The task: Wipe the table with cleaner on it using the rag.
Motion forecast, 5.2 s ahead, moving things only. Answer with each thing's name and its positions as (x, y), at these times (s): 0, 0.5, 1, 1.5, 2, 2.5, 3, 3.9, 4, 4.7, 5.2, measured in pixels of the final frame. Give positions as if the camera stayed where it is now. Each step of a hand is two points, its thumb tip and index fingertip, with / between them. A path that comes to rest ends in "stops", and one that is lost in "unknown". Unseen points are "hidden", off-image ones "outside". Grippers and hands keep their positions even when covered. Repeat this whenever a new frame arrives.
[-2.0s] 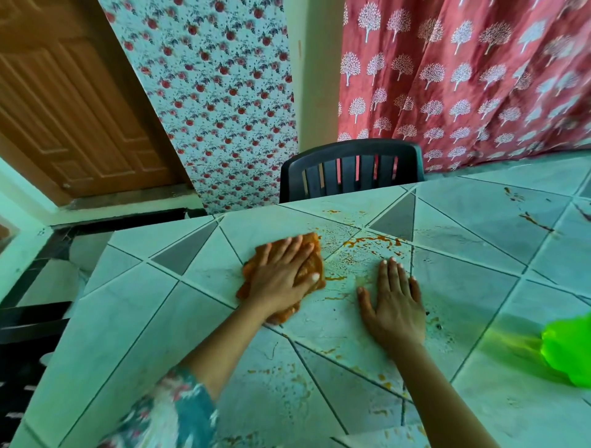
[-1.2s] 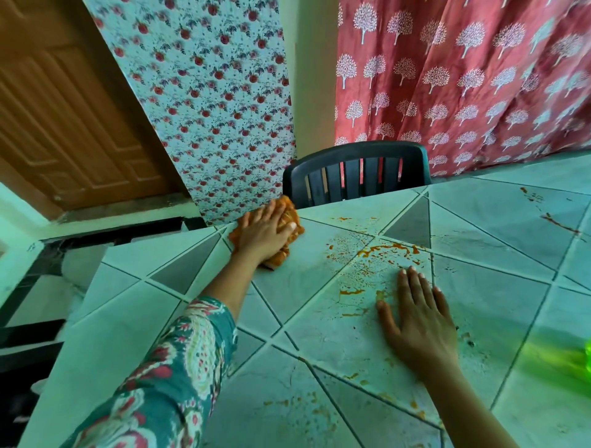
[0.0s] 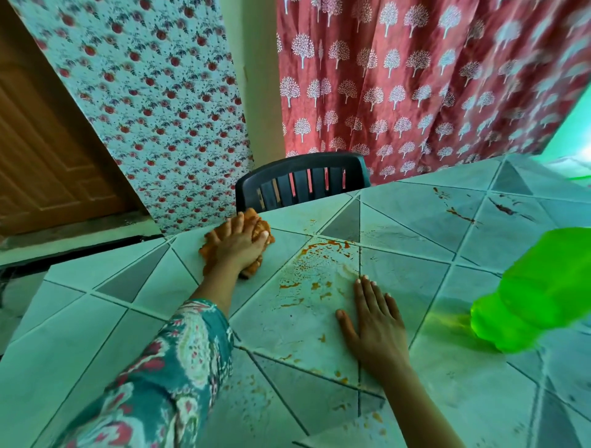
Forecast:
orange rag: (236, 243) (209, 266) (267, 274) (271, 307) (272, 218) (273, 219) (331, 219) (270, 255) (285, 252) (308, 285) (254, 286)
left hand: (268, 231)/(257, 216) (237, 255)/(228, 241) (296, 266)/(293, 244) (303, 312)/(307, 277) (297, 204)/(287, 192) (294, 212)/(295, 196) (349, 218)/(354, 200) (297, 245)/(283, 228) (316, 240)/(299, 223) (326, 295)/(340, 270) (290, 293)/(283, 266)
right hand: (342, 307)/(359, 280) (339, 309)/(359, 275) (338, 309)/(361, 274) (340, 305)/(362, 272) (367, 285)/(390, 256) (365, 282)/(389, 264) (365, 286)/(386, 273) (368, 284)/(390, 256) (368, 285)/(390, 257) (380, 301)/(401, 276) (390, 322)/(416, 291)

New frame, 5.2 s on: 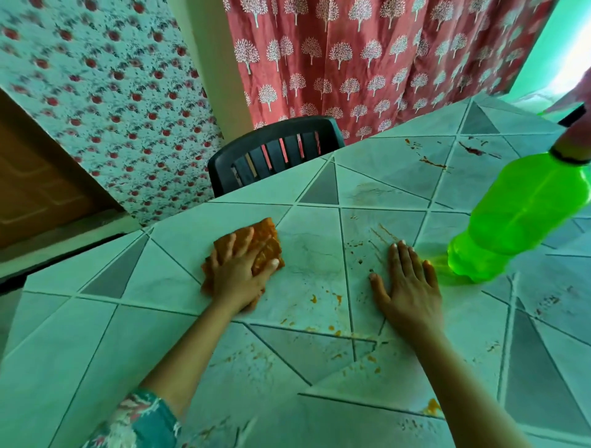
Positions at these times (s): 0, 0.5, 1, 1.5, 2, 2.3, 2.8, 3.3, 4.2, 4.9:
orange rag: (242, 262) (253, 255) (292, 199) (341, 230) (356, 238) (295, 244) (315, 300) (373, 237) (352, 312) (366, 349)
left hand: (278, 262)/(268, 239) (283, 244)/(268, 228) (323, 190)/(308, 176) (365, 244)/(376, 225) (392, 252)/(399, 230) (322, 250)/(325, 223) (354, 317)/(356, 281) (410, 249)/(412, 228) (370, 339)/(389, 309) (398, 378)/(414, 340)
right hand: (376, 274)/(397, 242) (377, 275)/(401, 242) (382, 267)/(411, 240) (382, 271)/(409, 255) (387, 283)/(419, 252) (409, 326)/(442, 292) (408, 323)/(446, 293) (411, 323)/(453, 293) (442, 333)/(463, 298) (445, 367)/(461, 324)

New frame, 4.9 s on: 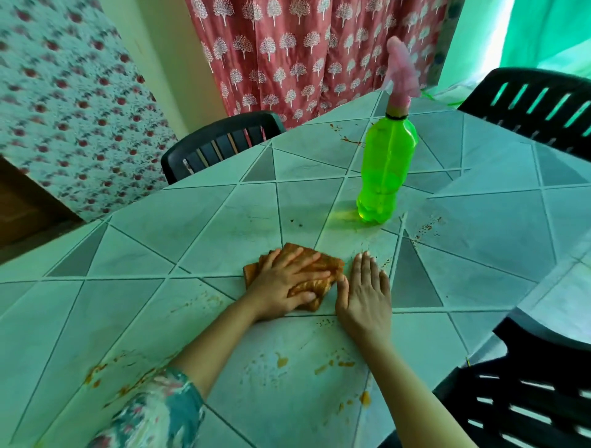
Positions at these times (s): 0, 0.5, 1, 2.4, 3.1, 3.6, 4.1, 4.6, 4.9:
orange rag: (293, 278) (275, 304) (224, 317) (208, 351) (187, 350) (168, 363) (134, 376) (80, 374) (134, 353)
left hand: (316, 293)/(328, 267) (307, 317)/(310, 287) (255, 301)/(237, 281) (243, 340)/(227, 309) (218, 337)/(208, 307) (201, 353)/(195, 324) (166, 361)/(151, 345) (111, 350)/(86, 334) (163, 336)/(145, 312)
right hand: (344, 276)/(362, 252) (342, 277)/(362, 254) (338, 278)/(362, 254) (261, 345)/(291, 294) (262, 342)/(290, 295) (195, 393)/(235, 326) (203, 382)/(234, 323) (204, 380)/(235, 324) (200, 383)/(233, 323)

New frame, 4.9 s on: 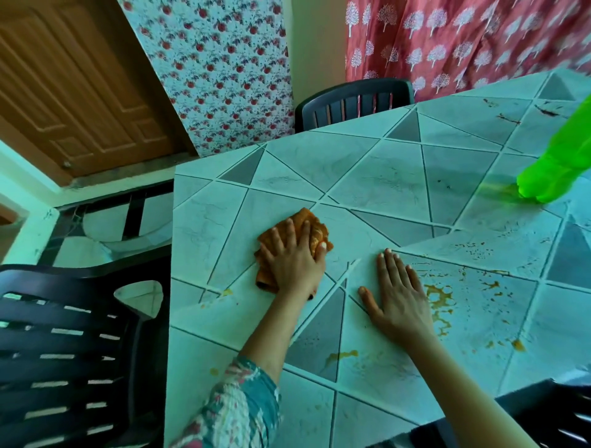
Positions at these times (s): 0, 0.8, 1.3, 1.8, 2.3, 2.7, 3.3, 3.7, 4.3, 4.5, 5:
orange rag: (294, 252) (243, 272) (230, 212) (251, 247) (237, 295) (189, 263) (184, 302) (199, 312) (205, 311) (257, 303) (226, 304)
left hand: (322, 244)/(305, 224) (268, 260)/(251, 243) (252, 200)/(240, 192) (274, 236)/(265, 223) (268, 288)/(258, 267) (209, 251)/(198, 241) (205, 287)/(196, 276) (228, 291)/(210, 279) (236, 290)/(217, 282) (295, 287)/(269, 270) (258, 284)/(237, 271)
right hand: (363, 285)/(384, 251) (319, 279)/(342, 247) (321, 278)/(344, 247) (321, 280)/(343, 245) (321, 281)/(343, 245) (322, 282)/(344, 246) (322, 282)/(344, 246) (384, 283)/(396, 248) (408, 280)/(418, 247) (408, 281)/(418, 247) (419, 287)/(422, 249)

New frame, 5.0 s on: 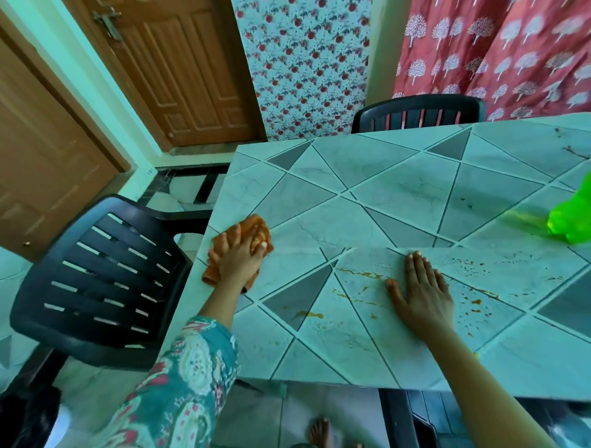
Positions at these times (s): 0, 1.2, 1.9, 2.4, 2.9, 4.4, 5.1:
orange rag: (237, 252) (307, 248) (363, 242) (376, 243) (387, 248) (509, 253) (549, 294)
left hand: (264, 244)/(253, 232) (334, 247)/(329, 228) (399, 253)/(395, 230) (410, 249)/(404, 231) (416, 260)/(414, 240) (548, 276)/(554, 256) (590, 334)/outside
right hand: (392, 279)/(414, 252) (435, 281)/(461, 258) (473, 296)/(502, 273) (484, 296)/(514, 273) (555, 309)/outside (571, 312)/outside outside

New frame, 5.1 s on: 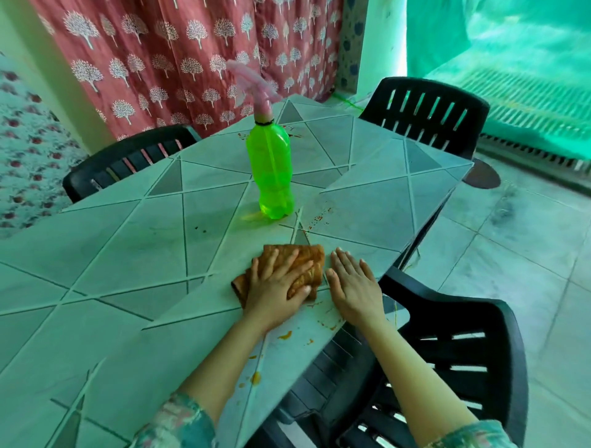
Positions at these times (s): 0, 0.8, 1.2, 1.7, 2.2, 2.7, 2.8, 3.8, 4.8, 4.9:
orange rag: (280, 274) (253, 297) (316, 304) (328, 316) (267, 318) (258, 376) (244, 361) outside outside outside
left hand: (310, 288)/(311, 260) (279, 294)/(276, 268) (336, 320)/(353, 299) (354, 343)/(365, 321) (302, 324)/(304, 296) (299, 377)/(297, 337) (277, 350)/(270, 318) outside outside outside
right hand: (331, 270)/(336, 246) (345, 270)/(350, 246) (360, 261)/(355, 247) (368, 242)/(359, 249) (327, 321)/(332, 287) (314, 372)/(323, 313) (313, 382)/(321, 320) outside/(146, 415) outside/(183, 372) (174, 434)/(188, 361)

